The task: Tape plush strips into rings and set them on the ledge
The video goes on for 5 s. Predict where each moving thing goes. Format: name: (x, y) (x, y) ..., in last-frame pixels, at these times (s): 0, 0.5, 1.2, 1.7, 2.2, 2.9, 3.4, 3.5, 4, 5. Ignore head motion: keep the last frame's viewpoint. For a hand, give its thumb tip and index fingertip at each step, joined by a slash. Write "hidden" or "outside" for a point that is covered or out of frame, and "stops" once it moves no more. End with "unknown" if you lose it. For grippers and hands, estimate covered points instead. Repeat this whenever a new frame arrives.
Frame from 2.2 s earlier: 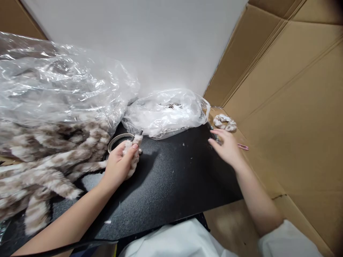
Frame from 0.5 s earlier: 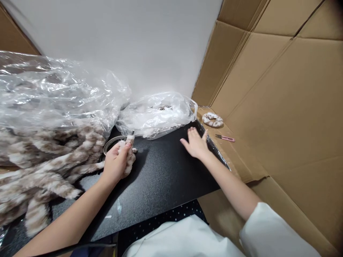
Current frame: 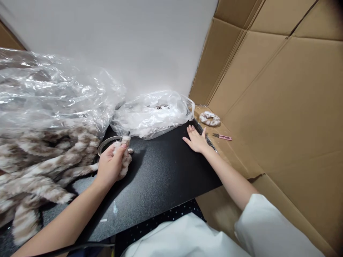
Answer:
brown and white plush strip: (124, 157) (124, 156) (125, 158) (125, 158) (125, 159) (125, 158) (127, 157) (126, 158) (126, 157) (131, 153)
left hand: (128, 144)/(125, 154) (130, 145)/(125, 155) (129, 147)/(126, 154) (128, 148)/(125, 155) (129, 148)/(126, 155) (132, 147)/(126, 156) (132, 147)/(126, 157) (132, 147)/(127, 156) (134, 147)/(128, 156) (139, 153)/(134, 161)
right hand: (182, 137)/(185, 128) (189, 149)/(188, 135) (193, 146)/(192, 132) (215, 161)/(220, 171) (206, 140)/(209, 144) (200, 135)/(194, 131) (186, 121)/(186, 119) (186, 124)/(186, 121) (197, 130)/(190, 129) (187, 137)/(184, 136)

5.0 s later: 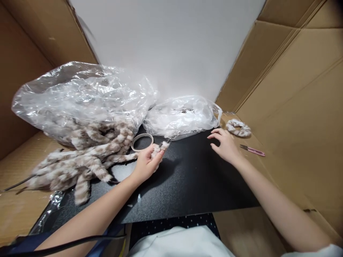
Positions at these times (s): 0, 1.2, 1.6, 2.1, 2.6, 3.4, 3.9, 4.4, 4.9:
brown and white plush strip: (158, 151) (167, 154) (141, 162) (133, 162) (142, 171) (143, 168) (152, 169) (171, 162) (176, 160)
left hand: (164, 151)/(158, 158) (173, 148)/(171, 157) (120, 127)/(123, 136) (68, 132)/(68, 146) (70, 146)/(66, 157) (60, 141)/(60, 155) (107, 145)/(109, 160) (171, 154)/(173, 162) (179, 151)/(179, 153)
right hand: (210, 143)/(207, 141) (175, 148)/(176, 147) (194, 149)/(194, 149) (177, 169)/(173, 172) (187, 174)/(190, 178) (193, 171)/(197, 178) (192, 163)/(189, 163) (175, 154)/(173, 154) (180, 154)/(178, 153)

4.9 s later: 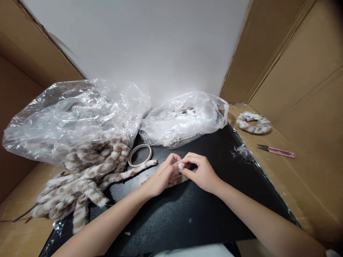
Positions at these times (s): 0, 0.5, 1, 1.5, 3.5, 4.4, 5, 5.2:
brown and white plush strip: (176, 176) (171, 183) (170, 184) (170, 185) (155, 201) (154, 202) (158, 204) (158, 204)
small white label loop: hidden hidden hidden hidden hidden (186, 111) (179, 156) (176, 159)
left hand: (179, 164)/(180, 165) (178, 165)/(179, 167) (177, 165)/(178, 175) (180, 166)/(177, 177) (173, 156)/(174, 158) (175, 157)/(175, 160) (179, 161)/(177, 169) (179, 160)/(177, 169)
right hand: (179, 168)/(177, 167) (179, 167)/(179, 167) (182, 163)/(181, 159) (179, 167)/(180, 171) (180, 122)/(181, 118) (183, 109)/(185, 107) (180, 157)/(185, 157) (178, 163)/(183, 164)

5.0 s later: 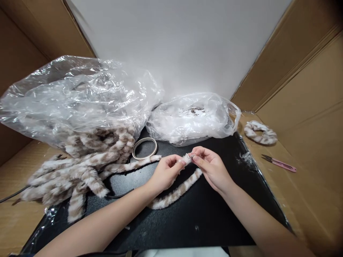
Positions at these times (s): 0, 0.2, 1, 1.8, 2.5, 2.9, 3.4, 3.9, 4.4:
roll of white tape: (145, 148) (145, 148) (145, 148) (145, 148) (145, 148) (145, 148) (147, 146) (148, 152) (148, 158)
small white label loop: (190, 156) (187, 158) (192, 164) (190, 162) (192, 158) stops
left hand: (189, 161)/(184, 167) (189, 160)/(184, 168) (192, 167)/(188, 176) (186, 161)/(188, 163) (186, 164)/(183, 162) (182, 165)/(182, 164) (147, 157)/(145, 159) (148, 160)/(148, 159) (148, 169)/(150, 171)
right hand: (193, 157)/(196, 157) (190, 162)/(193, 164) (193, 159)/(196, 161) (187, 166)/(188, 164) (196, 157)/(198, 159) (194, 161)/(194, 161) (207, 149)/(208, 153) (207, 148)/(210, 158) (202, 152)/(200, 153)

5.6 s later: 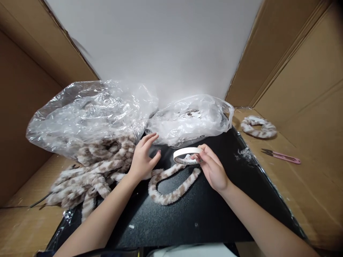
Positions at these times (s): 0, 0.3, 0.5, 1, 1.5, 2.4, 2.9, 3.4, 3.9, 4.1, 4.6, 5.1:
roll of white tape: (188, 156) (183, 165) (185, 165) (174, 157) (175, 158) (172, 165) (167, 153) (155, 145) (161, 149) (161, 158) (164, 167) (149, 154)
piece of white tape: hidden hidden hidden hidden hidden hidden (180, 171) (172, 155) (176, 172) (178, 182) (188, 221) (235, 133)
left hand: (157, 150)/(161, 146) (167, 159)/(175, 158) (174, 165)/(182, 168) (179, 171)/(174, 179) (180, 171)/(174, 178) (171, 174)/(166, 177) (165, 159)/(159, 165) (160, 154)/(160, 156) (166, 159)/(166, 164) (166, 162)/(160, 174) (162, 164)/(157, 175) (160, 157)/(155, 149)
right hand: (200, 150)/(199, 156) (195, 160)/(198, 166) (196, 160)/(199, 166) (182, 166)/(186, 162) (184, 164)/(188, 167) (185, 171)/(196, 166) (196, 183)/(204, 172) (204, 152)/(213, 154) (174, 159)/(177, 163) (175, 165)/(178, 168) (183, 188)/(188, 199) (215, 164)/(246, 141)

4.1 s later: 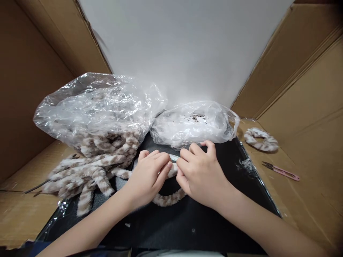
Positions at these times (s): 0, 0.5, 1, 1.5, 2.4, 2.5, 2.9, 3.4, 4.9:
brown and white plush strip: (162, 201) (162, 201) (162, 201) (166, 201) (167, 201) (167, 201) (169, 200) (168, 202) (168, 197)
roll of white tape: (169, 158) (169, 168) (152, 152) stops
piece of white tape: (183, 184) (193, 225) (242, 143) (219, 146) (205, 147) (205, 149) (209, 144) (219, 172) (189, 183)
left hand: (172, 163)/(165, 175) (167, 165)/(161, 175) (163, 157)/(159, 148) (189, 167)/(186, 170) (200, 175)/(201, 178) (200, 177)/(203, 178) (199, 171)/(192, 175) (195, 162)/(186, 173) (189, 165)/(190, 174)
right hand: (180, 167)/(183, 171) (190, 192)/(194, 203) (218, 171)/(253, 152) (205, 168)/(230, 153) (197, 173)/(222, 158) (196, 175)/(221, 156) (197, 174)/(224, 153) (217, 158)/(212, 160) (191, 172)/(189, 162)

